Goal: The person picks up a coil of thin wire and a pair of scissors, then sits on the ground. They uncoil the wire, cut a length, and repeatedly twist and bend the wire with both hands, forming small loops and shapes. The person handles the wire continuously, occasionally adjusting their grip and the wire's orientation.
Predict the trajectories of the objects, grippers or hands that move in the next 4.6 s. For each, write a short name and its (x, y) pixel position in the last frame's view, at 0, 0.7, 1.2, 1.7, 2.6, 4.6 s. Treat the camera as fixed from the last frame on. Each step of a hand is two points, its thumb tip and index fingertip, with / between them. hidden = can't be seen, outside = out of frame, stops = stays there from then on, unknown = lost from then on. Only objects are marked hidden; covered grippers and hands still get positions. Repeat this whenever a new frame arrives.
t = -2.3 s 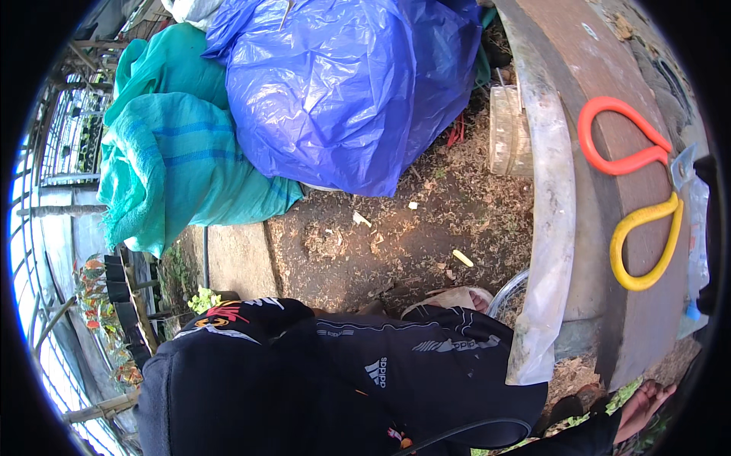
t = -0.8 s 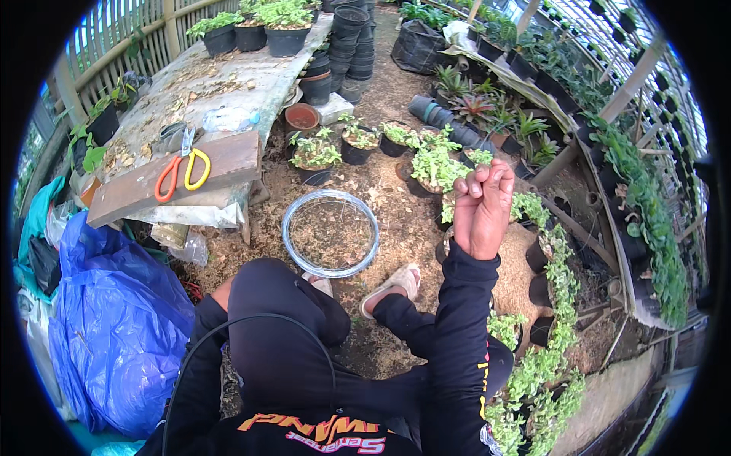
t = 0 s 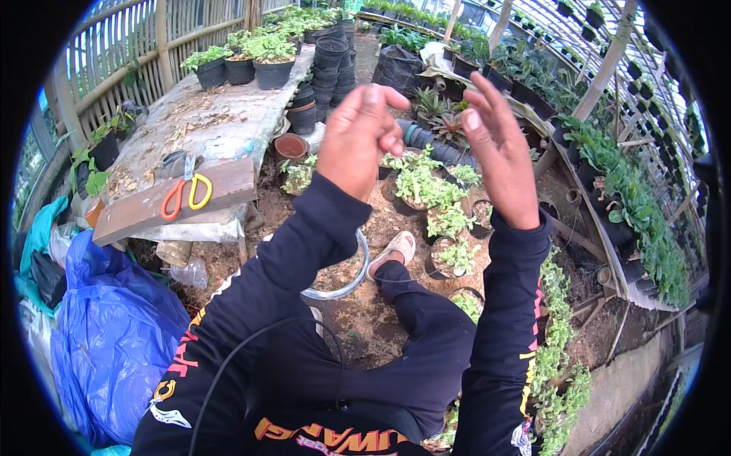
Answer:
length of thin silver wire: hidden (463, 180) (514, 184) (443, 183) (440, 249) (336, 151)
left hand: (374, 88)/(401, 109) (350, 130)/(340, 137) (424, 177)/(436, 176) (406, 171)/(424, 166) (402, 184)/(429, 161) (185, 20)/(209, 8)
right hand: (459, 129)/(467, 93) (533, 178)/(518, 174) (605, 216)/(596, 198) (505, 197)/(486, 191) (425, 196)/(398, 207) (418, 212)/(441, 210)

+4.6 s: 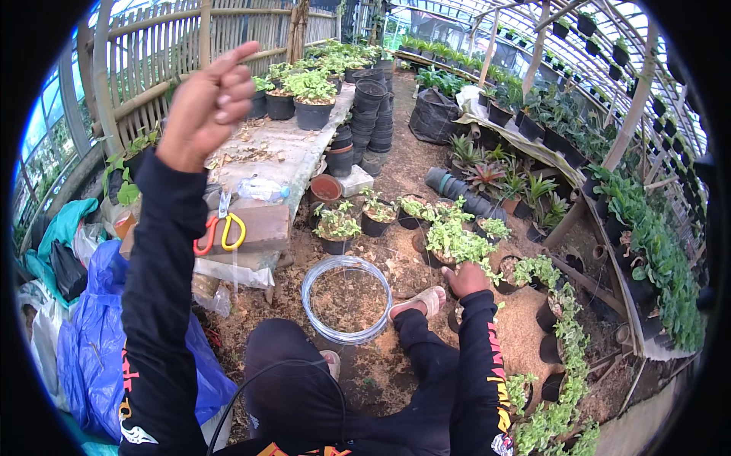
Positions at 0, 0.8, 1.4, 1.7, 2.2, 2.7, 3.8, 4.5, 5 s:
length of thin silver wire: (371, 211) (394, 259) (400, 255) (416, 244) (453, 219) (419, 283) (373, 246) (382, 222) (364, 259)
left hand: (224, 60)/(250, 49) (391, 166)/(403, 171) (399, 166)/(407, 164) (379, 123)/(396, 116) (354, 210)/(365, 209) (434, 236)/(440, 244) (375, 187)/(383, 184) (371, 146)/(378, 144) (367, 172)/(374, 169)
right hand: (447, 271)/(469, 269) (391, 305)/(373, 305) (400, 295)/(385, 299) (364, 291)/(366, 295) (458, 200)/(454, 197) (409, 261)/(409, 286) (377, 329)/(373, 316) (398, 317)/(386, 313) (352, 329)/(356, 315)

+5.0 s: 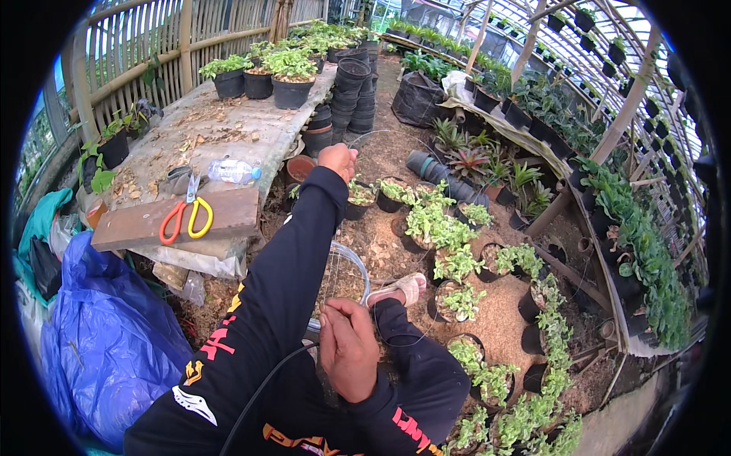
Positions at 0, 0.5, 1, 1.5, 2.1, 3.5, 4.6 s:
length of thin silver wire: (338, 245) (365, 194) (491, 231) (498, 232) (513, 231) (367, 213) (486, 248)
left hand: (345, 153)/(352, 150) (354, 128)/(359, 131) (478, 223)/(478, 230) (486, 231)/(498, 227) (505, 238)/(516, 240) (334, 71)/(341, 65) (452, 256)/(467, 245)
right hand: (325, 324)/(329, 308) (336, 314)/(342, 309) (504, 244)/(509, 236) (514, 225)/(509, 226) (521, 238)/(522, 223) (395, 292)/(385, 299) (507, 261)/(515, 250)

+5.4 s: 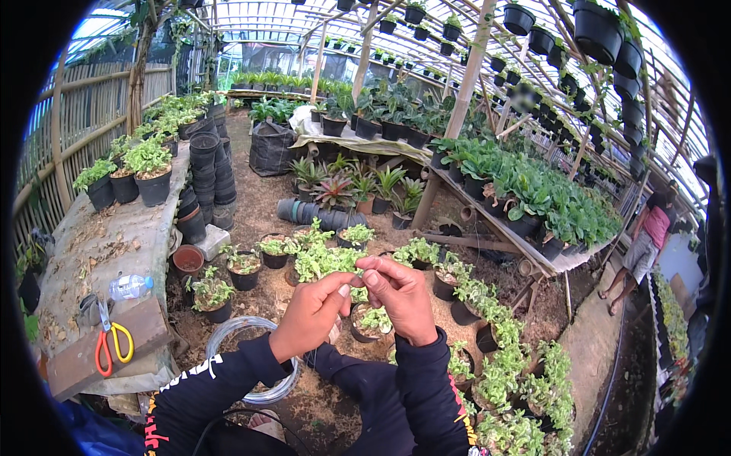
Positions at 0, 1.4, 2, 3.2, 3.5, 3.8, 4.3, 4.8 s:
length of thin silver wire: (355, 279) (298, 264) (300, 242) (360, 267) (360, 270) (361, 273) (368, 277) (365, 282)
left hand: (345, 288)/(358, 281) (280, 170)/(288, 169) (255, 205)/(254, 218) (347, 279)/(353, 273) (346, 271)/(356, 267) (351, 280)/(360, 279) (358, 281)/(367, 278) (360, 284)/(372, 281)
right hand: (367, 275)/(359, 261) (319, 299)/(311, 290) (361, 287)/(359, 298) (384, 246)/(389, 243) (405, 255)/(384, 244) (394, 260)/(369, 245) (381, 260)/(374, 252) (378, 257)/(374, 251)

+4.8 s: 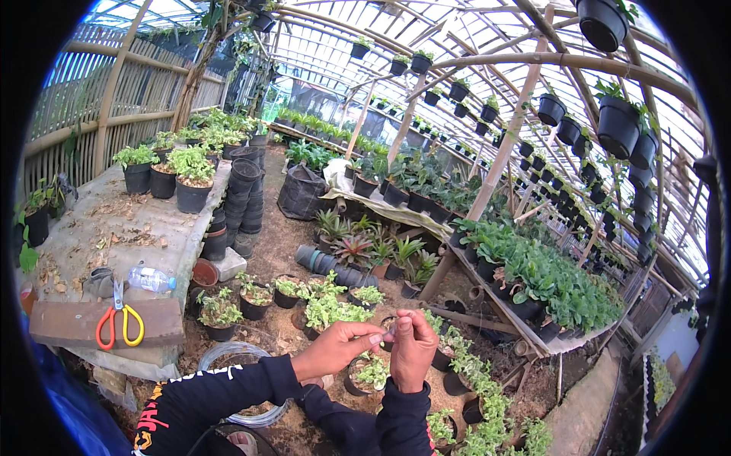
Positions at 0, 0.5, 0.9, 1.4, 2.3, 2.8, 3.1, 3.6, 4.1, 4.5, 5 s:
length of thin silver wire: (384, 336) (318, 290) (169, 367) (195, 402) (308, 327) (324, 304) (320, 309) (317, 313) (244, 309) (160, 353) (245, 372)
left hand: (379, 337)/(389, 337) (319, 259)/(325, 262) (96, 306)/(99, 300) (265, 381)/(259, 359) (295, 335)/(306, 331) (317, 306)/(324, 303) (316, 314)/(325, 313) (310, 317)/(323, 315) (226, 258)/(233, 257) (65, 298)/(67, 293) (239, 384)/(247, 371)
right hand: (400, 318)/(396, 312) (312, 342)/(307, 325) (252, 410)/(248, 410) (308, 389)/(295, 389) (349, 313)/(355, 309) (360, 285)/(343, 283) (342, 297)/(323, 281) (330, 295)/(320, 284) (245, 325)/(237, 304) (239, 378)/(235, 373) (272, 372)/(262, 368)

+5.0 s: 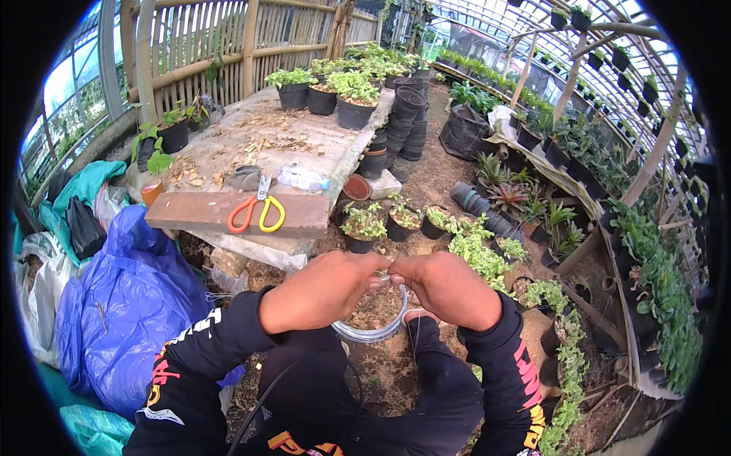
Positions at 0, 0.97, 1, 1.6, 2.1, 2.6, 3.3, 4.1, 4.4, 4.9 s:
length of thin silver wire: (380, 274) (436, 225) (438, 223) (467, 193) (443, 200) (447, 234) (447, 264) (501, 257) (542, 248) (573, 247)
left hand: (370, 283)/(384, 273) (426, 232)/(437, 233) (428, 230)/(438, 231) (461, 192)/(469, 194) (448, 174)/(457, 176) (424, 218)/(431, 218) (472, 231)/(474, 224) (429, 282)/(446, 249) (362, 294)/(367, 292) (347, 258)/(352, 257)
right hand: (407, 282)/(398, 275) (457, 212)/(455, 215) (460, 211)/(456, 210) (483, 171)/(472, 162) (444, 246)/(422, 250) (476, 258)/(456, 253) (477, 272)/(477, 253) (584, 239)/(566, 239) (623, 238)/(610, 232) (643, 231)/(629, 225)

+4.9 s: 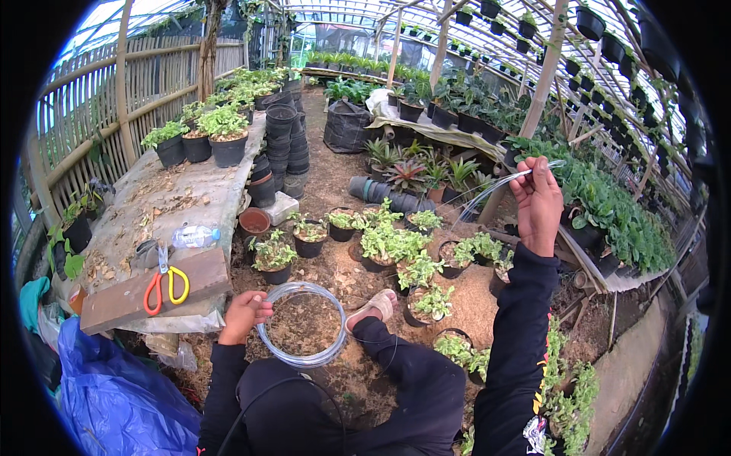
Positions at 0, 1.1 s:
length of thin silver wire: (474, 203) (506, 327)
left hand: (264, 296)/(269, 294) (374, 257)/(379, 264)
right hand: (546, 160)/(529, 159) (618, 293)/(581, 311)

